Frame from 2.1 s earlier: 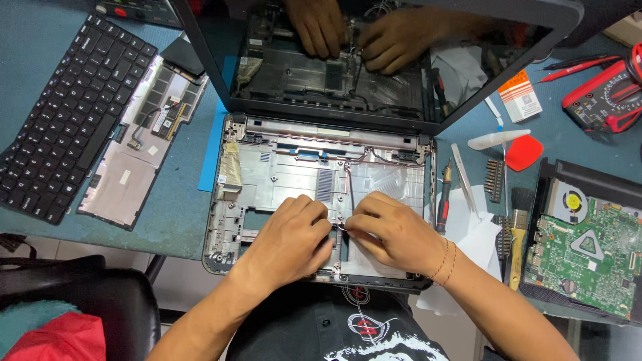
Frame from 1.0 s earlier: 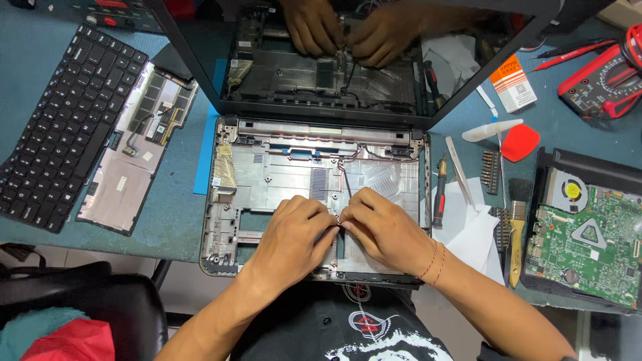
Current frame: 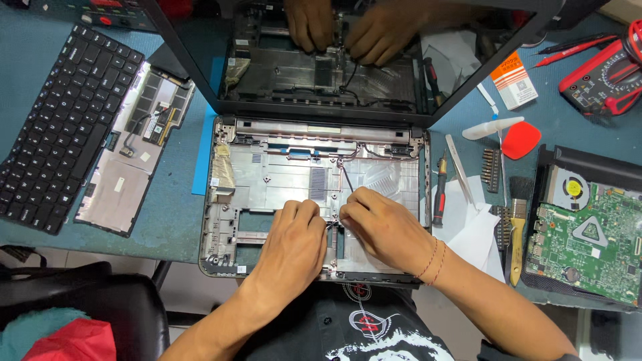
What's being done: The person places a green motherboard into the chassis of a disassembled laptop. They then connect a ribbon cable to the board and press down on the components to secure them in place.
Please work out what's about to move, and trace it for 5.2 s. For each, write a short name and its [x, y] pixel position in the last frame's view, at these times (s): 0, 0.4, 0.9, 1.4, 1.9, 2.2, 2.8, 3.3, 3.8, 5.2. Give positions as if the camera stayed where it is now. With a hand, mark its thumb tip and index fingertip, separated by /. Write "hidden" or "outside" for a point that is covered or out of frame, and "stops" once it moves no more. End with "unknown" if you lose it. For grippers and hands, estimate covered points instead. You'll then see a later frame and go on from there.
thin black wire: [348, 180] [346, 181] [345, 184] [345, 187] [344, 192] [343, 192] [340, 193] [337, 195] [337, 197] [336, 188]
left hand: [321, 229]/[318, 234] [317, 231]/[317, 231] [319, 235]/[315, 232] [335, 231]/[328, 219] [331, 185]/[345, 179] [332, 168]/[338, 176] [335, 172]/[334, 178] [326, 186]/[340, 182] [325, 189]/[340, 177] [334, 162]/[329, 164]
right hand: [346, 218]/[347, 217] [344, 221]/[340, 215] [342, 226]/[334, 221] [355, 202]/[352, 192] [350, 200]/[350, 191] [347, 199]/[350, 187] [345, 199]/[349, 201] [342, 200]/[342, 193] [340, 202]/[341, 191] [340, 200]/[343, 171]

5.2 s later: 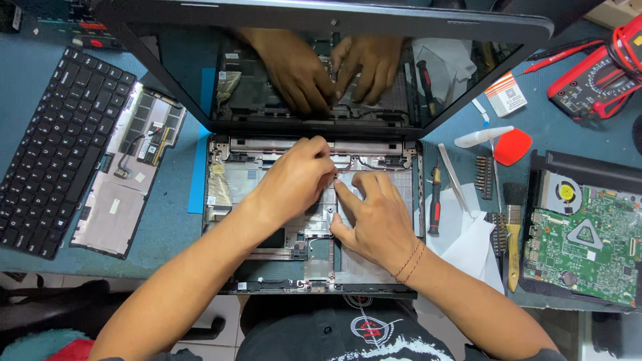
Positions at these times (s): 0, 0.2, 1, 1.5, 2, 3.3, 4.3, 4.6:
thin black wire: [332, 202] [331, 202] [335, 200] [336, 217] [339, 200] [339, 200] hidden hidden
white tissue: [471, 251] [471, 251] [471, 251] [471, 251] [471, 251] [471, 251] [471, 251] [456, 274]
left hand: [329, 176]/[323, 178] [321, 181]/[320, 185] [325, 198]/[330, 176] [339, 196]/[342, 175] [220, 189]/[213, 176] [254, 145]/[248, 127] [414, 224]/[456, 176] [408, 232]/[432, 175]
right hand: [336, 214]/[338, 185] [337, 216]/[338, 188] [340, 198]/[349, 169] [354, 185]/[359, 158] [408, 149]/[437, 130] [406, 150]/[454, 113] [442, 189]/[461, 145] [510, 247]/[524, 226]

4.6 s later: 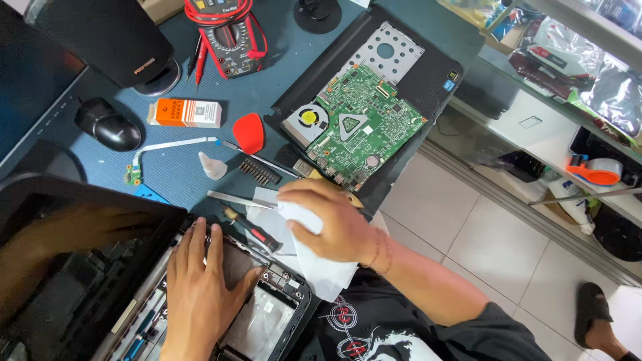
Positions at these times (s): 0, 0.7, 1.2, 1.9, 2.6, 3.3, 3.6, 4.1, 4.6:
green motherboard with fan: [358, 126] [361, 128] [365, 124] [312, 136] [213, 277] [206, 310] [204, 317] [212, 304] [219, 291]
white tissue: [319, 249] [307, 233] stops
left hand: [259, 271]/[216, 227] [260, 269]/[229, 231] [260, 273]/[231, 232] [240, 300]/[214, 259] [181, 344]/[165, 317] outside outside outside outside
right hand: [290, 220]/[280, 198] [387, 152]/[391, 169] [399, 141]/[403, 141] [361, 154]/[363, 153] [257, 250]/[252, 247] [228, 282]/[223, 277] [228, 278]/[222, 274] [212, 283]/[208, 277] [211, 272]/[208, 270]

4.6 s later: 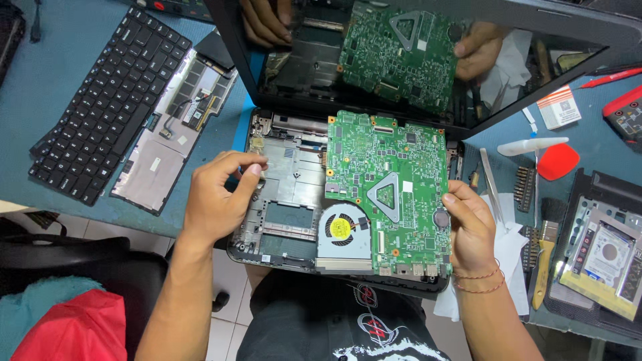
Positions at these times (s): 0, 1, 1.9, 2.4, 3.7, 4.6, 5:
green motherboard with fan: [384, 195] [415, 195] [372, 199] [366, 196] [390, 199] [352, 208] [355, 221]
left hand: [258, 164]/[267, 161] [327, 224]/[328, 214] [311, 189]/[309, 153] [311, 191]/[305, 151] [294, 150]/[327, 134] [297, 218]/[298, 171] [312, 210]/[321, 186]
right hand: [444, 195]/[435, 188] [457, 188]/[443, 179] [434, 202]/[429, 193] [428, 206]/[425, 199] [451, 213]/[447, 174] [455, 210]/[426, 190] [412, 213]/[426, 163]

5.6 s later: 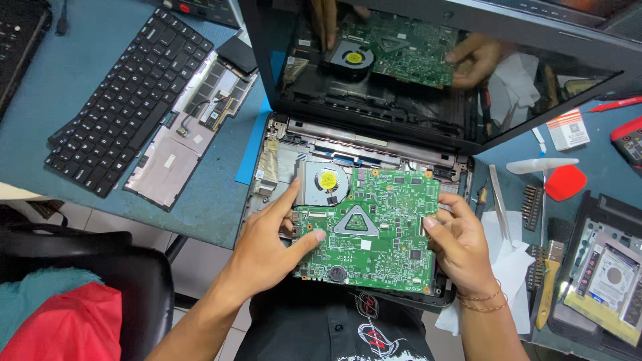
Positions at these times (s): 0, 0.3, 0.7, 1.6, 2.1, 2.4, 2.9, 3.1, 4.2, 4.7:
green motherboard with fan: [363, 223] [366, 215] [356, 212] [325, 209] [324, 211] [321, 209] stops
ribbon cable with yellowish tape: [267, 166] [267, 166] [268, 162] [260, 124] [258, 104] [262, 110] [263, 137] [259, 150] [264, 162] [264, 162]
left hand: [319, 234]/[297, 176] [269, 199]/[273, 170] [254, 182]/[259, 178] [242, 118]/[250, 115] [240, 98]/[248, 95] [245, 105]/[251, 101] [256, 140]/[255, 132] [254, 156]/[246, 143] [312, 210]/[319, 189] [367, 281]/[370, 259]
right hand: [429, 220]/[432, 201] [432, 215]/[432, 197] [420, 217]/[420, 196] [384, 210]/[387, 190] [381, 212]/[383, 193] [378, 209]/[380, 191] [374, 212]/[380, 193] [373, 213]/[388, 188] [384, 231]/[385, 203] [384, 238]/[383, 214]

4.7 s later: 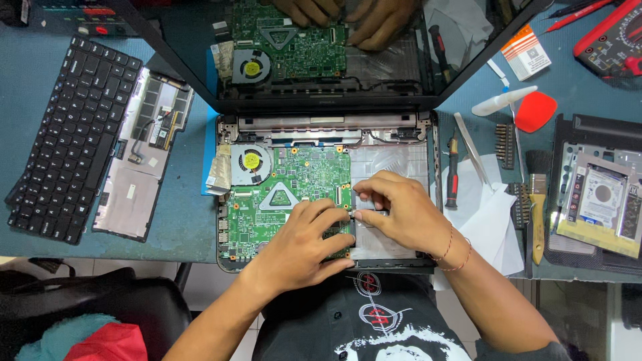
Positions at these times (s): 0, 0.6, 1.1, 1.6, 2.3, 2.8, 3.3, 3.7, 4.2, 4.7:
left hand: [352, 262]/[351, 240] [354, 260]/[349, 242] [356, 258]/[352, 211] [357, 256]/[347, 210] [341, 233]/[334, 180] [339, 234]/[333, 181] [336, 237]/[332, 183] [335, 239]/[331, 183] [313, 233]/[307, 187] [282, 268]/[283, 232]
right hand: [362, 215]/[355, 192] [394, 190]/[382, 177] [365, 217]/[360, 187] [356, 211]/[355, 197] [355, 203]/[353, 180] [350, 185]/[351, 160] [349, 187]/[344, 163] [347, 186]/[343, 165] [359, 184]/[354, 159] [353, 241]/[352, 191]

